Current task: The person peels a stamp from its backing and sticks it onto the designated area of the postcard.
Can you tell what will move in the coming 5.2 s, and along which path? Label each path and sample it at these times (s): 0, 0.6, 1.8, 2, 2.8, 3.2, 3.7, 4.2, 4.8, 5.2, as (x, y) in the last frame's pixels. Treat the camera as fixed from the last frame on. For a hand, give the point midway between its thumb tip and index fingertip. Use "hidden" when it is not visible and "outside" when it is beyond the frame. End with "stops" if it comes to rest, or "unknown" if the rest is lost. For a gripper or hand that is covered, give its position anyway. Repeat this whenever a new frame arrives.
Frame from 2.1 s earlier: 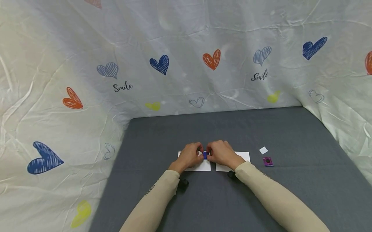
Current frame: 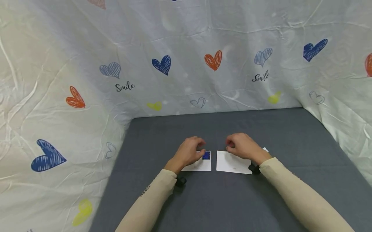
purple stamp: (269, 162) (269, 162) (269, 162) (269, 162) (268, 161) (268, 161) (268, 162) (264, 161) (256, 158) (251, 156)
left hand: (193, 147) (201, 147) (211, 156) (211, 157) (211, 158) (211, 158) (211, 158) (210, 158) (210, 156) (210, 153)
right hand: (215, 146) (229, 145) (254, 154) (255, 156) (254, 158) (255, 159) (255, 157) (253, 155) (245, 152) (240, 151)

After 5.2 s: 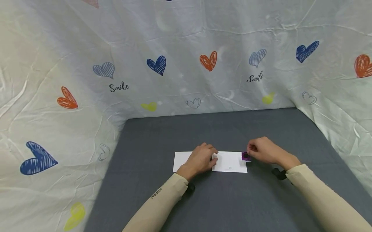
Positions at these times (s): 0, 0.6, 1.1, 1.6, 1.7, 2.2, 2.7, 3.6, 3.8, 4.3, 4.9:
purple stamp: (246, 156) (238, 157) (232, 160) (225, 161) (225, 161) (222, 160) stops
right hand: (236, 152) (229, 153) (222, 155) (216, 156) (215, 156) (215, 155) (214, 159) (210, 159) stops

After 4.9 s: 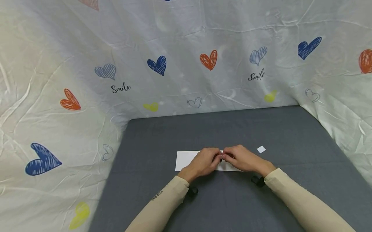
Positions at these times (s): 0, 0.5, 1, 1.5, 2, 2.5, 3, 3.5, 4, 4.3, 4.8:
small white backing paper: hidden (224, 155) (227, 154) (242, 154) (258, 157) (267, 158) stops
right hand: (211, 157) (213, 156) (218, 155) (233, 153) (250, 156) (260, 157) (254, 152) (237, 148) (223, 152) (216, 154) (214, 156)

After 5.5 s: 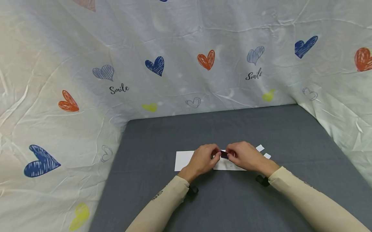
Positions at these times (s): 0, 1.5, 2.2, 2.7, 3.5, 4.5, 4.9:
purple stamp: (224, 155) (240, 149) (243, 152) stops
left hand: (208, 152) (223, 146) (225, 147) (224, 148) (224, 150) stops
right hand: (216, 154) (230, 145) (233, 147) (233, 148) (233, 150) stops

